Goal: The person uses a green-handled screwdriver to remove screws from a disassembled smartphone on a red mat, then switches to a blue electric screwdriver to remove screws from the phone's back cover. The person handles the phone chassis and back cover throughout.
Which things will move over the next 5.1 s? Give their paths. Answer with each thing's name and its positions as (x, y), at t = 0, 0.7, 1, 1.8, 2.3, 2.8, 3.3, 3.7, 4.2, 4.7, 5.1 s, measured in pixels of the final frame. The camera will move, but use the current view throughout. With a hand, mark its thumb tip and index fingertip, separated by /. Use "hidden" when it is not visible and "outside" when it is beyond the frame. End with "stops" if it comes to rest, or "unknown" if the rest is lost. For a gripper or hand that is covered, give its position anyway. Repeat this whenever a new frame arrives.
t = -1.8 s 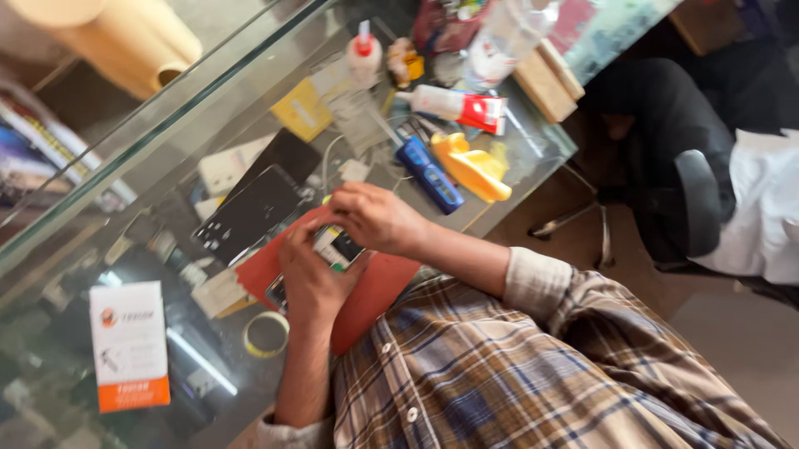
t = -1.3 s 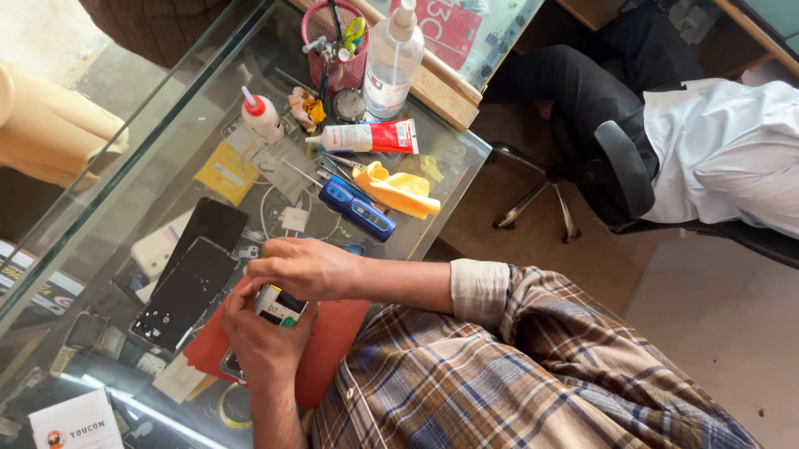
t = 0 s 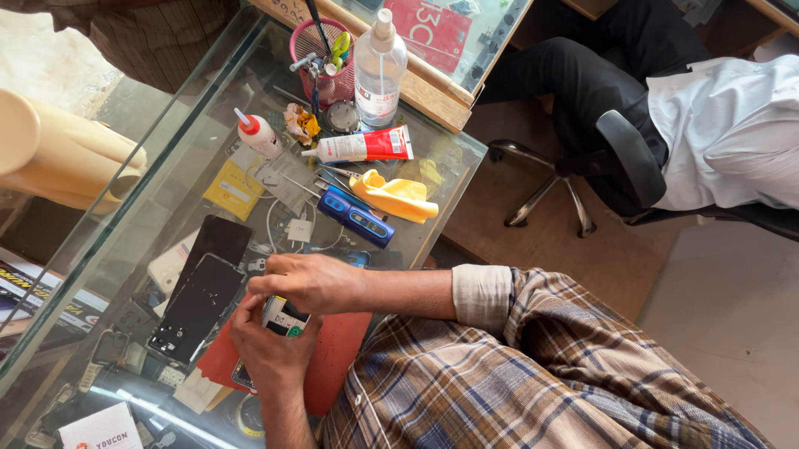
green-handled screwdriver: hidden (355, 230) (338, 234) (308, 251) (299, 302) (299, 325) (305, 326) (299, 332) (289, 330) (291, 331) (290, 337)
opened smartphone chassis: (277, 329) (300, 315) (300, 315) (300, 315) (300, 315) (300, 315) (300, 315) (299, 332) (292, 335) (286, 338) (283, 340)
left hand: (320, 311)/(256, 298) (220, 283)/(212, 284) (175, 278)/(169, 279) (220, 299)/(212, 301) (288, 321)/(257, 331) (301, 324)/(269, 335) (295, 350)/(278, 334) (323, 341)/(256, 340) (303, 337)/(240, 334) (304, 338)/(243, 339) (300, 338)/(245, 340)
right hand: (288, 296)/(251, 287) (348, 250)/(363, 220) (336, 254)/(350, 223) (305, 267)/(316, 237) (298, 314)/(310, 292) (306, 328)/(297, 321) (317, 328)/(306, 324) (307, 338)/(299, 326) (301, 336)/(289, 327) (303, 339)/(291, 335) (289, 342)/(282, 335)

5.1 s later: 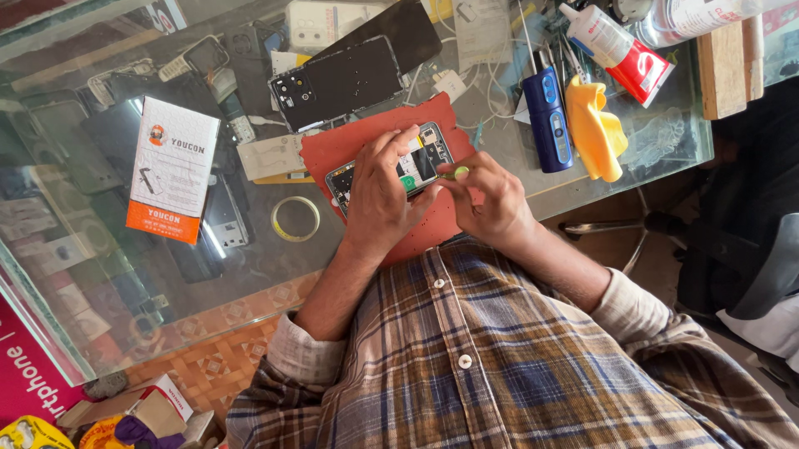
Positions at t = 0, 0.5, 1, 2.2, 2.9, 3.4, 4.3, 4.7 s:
green-handled screwdriver: (454, 175) (449, 179) (449, 185) (470, 197) (466, 199) (463, 201) (385, 249) (356, 229)
opened smartphone chassis: (388, 168) (388, 171) (387, 175) (397, 202) (390, 190) (399, 170) stops
left hand: (441, 183)/(407, 143) (442, 185)/(405, 143) (435, 189)/(404, 150) (369, 101)/(369, 102) (334, 208)/(307, 200) (386, 230)/(357, 222) (376, 237)/(343, 229) (352, 219)/(318, 220)
right hand: (439, 177)/(460, 167) (443, 187)/(461, 176) (441, 188)/(456, 187) (471, 211)/(475, 191) (438, 206)/(418, 151) (453, 205)/(453, 198) (389, 256)/(390, 254) (361, 227)/(360, 227)

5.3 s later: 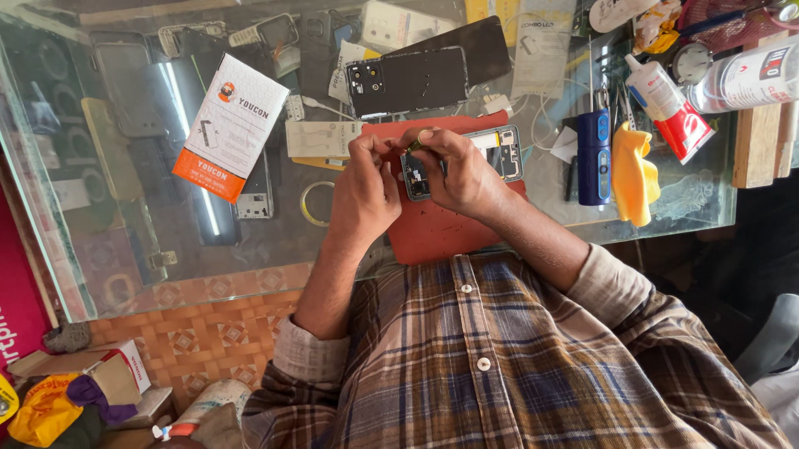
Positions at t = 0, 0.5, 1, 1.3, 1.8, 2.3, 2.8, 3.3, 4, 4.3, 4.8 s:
green-handled screwdriver: (418, 142) (408, 144) (404, 156) (405, 155) (403, 160) (565, 157) (594, 183) (516, 212) (478, 235) (460, 201) (453, 197)
left hand: (388, 165)/(379, 146) (434, 206)/(379, 147) (430, 220)/(373, 163) (426, 217)/(373, 163) (422, 215)/(374, 162) (409, 109)/(406, 110) (433, 107)/(421, 110) (434, 214)/(411, 201) (447, 228)/(422, 218) (432, 209)/(419, 190) (421, 217)/(415, 194)
right hand: (422, 154)/(429, 136) (404, 161)/(416, 141) (398, 171)/(411, 149) (397, 170)/(406, 153) (398, 173)/(403, 164) (533, 159)/(597, 156) (561, 183)/(627, 179) (497, 217)/(548, 215) (465, 238)/(502, 243) (454, 209)/(474, 204) (448, 205)/(463, 199)

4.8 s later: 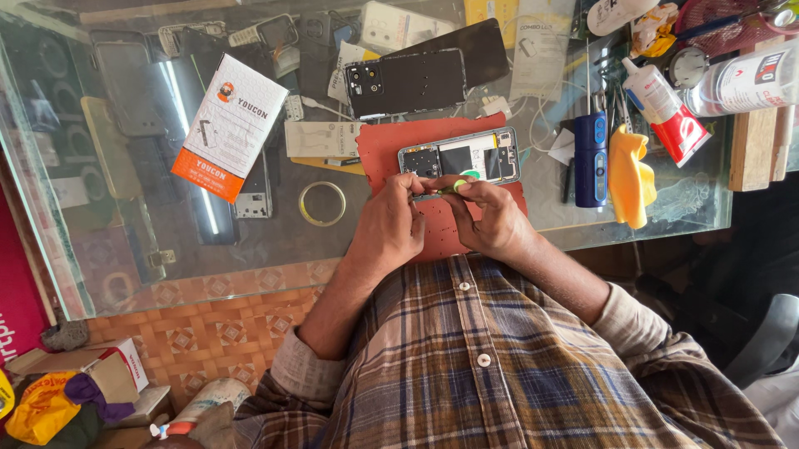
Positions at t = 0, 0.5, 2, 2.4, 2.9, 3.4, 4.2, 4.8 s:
green-handled screwdriver: (452, 188) (437, 187) (440, 191) (468, 195) (538, 233) (527, 221) (560, 159) (559, 151)
left hand: (419, 211)/(413, 186) (383, 116)/(385, 101) (431, 99)/(421, 94) (428, 209)/(405, 199) (482, 226)/(458, 214) (485, 211)/(463, 199) (495, 173)/(530, 124) (524, 204)/(517, 159)
right hand: (447, 197)/(462, 189) (431, 203)/(445, 185) (448, 203)/(447, 198) (455, 205)/(481, 192) (511, 229)/(577, 240) (510, 226)/(553, 226) (546, 168)/(582, 159) (531, 153)/(581, 137)

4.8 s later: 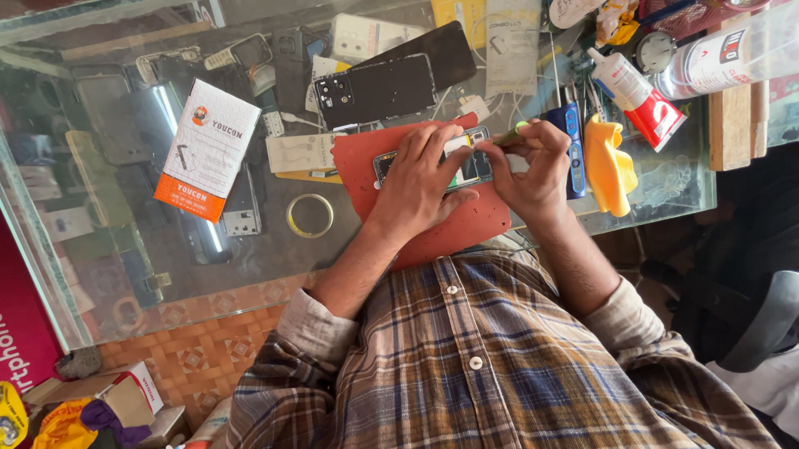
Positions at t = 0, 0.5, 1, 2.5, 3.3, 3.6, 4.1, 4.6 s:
green-handled screwdriver: (507, 136) (499, 128) (494, 127) (561, 146) (534, 176) (475, 211) (449, 222) (416, 148)
left hand: (481, 194)/(468, 148) (471, 182)/(469, 137) (470, 179)/(465, 137) (389, 76)/(384, 79) (383, 123)/(369, 121) (402, 212)/(379, 205) (409, 225)/(385, 216) (377, 172)/(375, 136)
right hand: (482, 141)/(525, 120) (480, 136)/(517, 117) (479, 138)/(509, 120) (527, 152)/(590, 144) (507, 181)/(564, 174) (455, 215)/(504, 208) (434, 225)/(477, 224) (416, 157)/(426, 147)

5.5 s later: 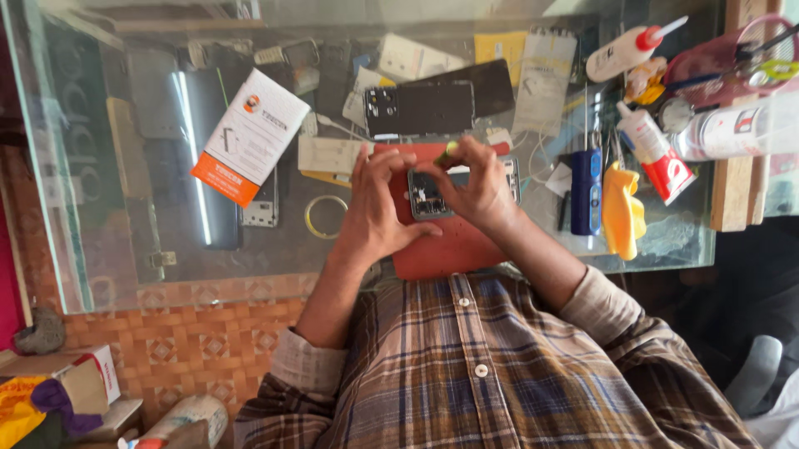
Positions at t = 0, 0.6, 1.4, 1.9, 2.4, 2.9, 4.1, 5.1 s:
green-handled screwdriver: (447, 153) (455, 180) (444, 203) (451, 179) (557, 192) (539, 203) (451, 207) (440, 207)
opened smartphone chassis: (463, 188) (473, 201) (469, 205) (464, 191) stops
left hand: (443, 229)/(401, 161) (462, 249)/(427, 184) (452, 258)/(422, 199) (419, 132)/(420, 128) (437, 105)/(435, 104) (416, 163)/(407, 154) (419, 215)/(411, 201) (441, 119)/(441, 114)
right hand: (426, 167)/(448, 149) (439, 201)/(454, 181) (444, 208)/(450, 200) (434, 188)/(460, 176) (526, 195)/(586, 190) (510, 206)/(569, 204) (445, 215)/(465, 209) (423, 219)/(439, 204)

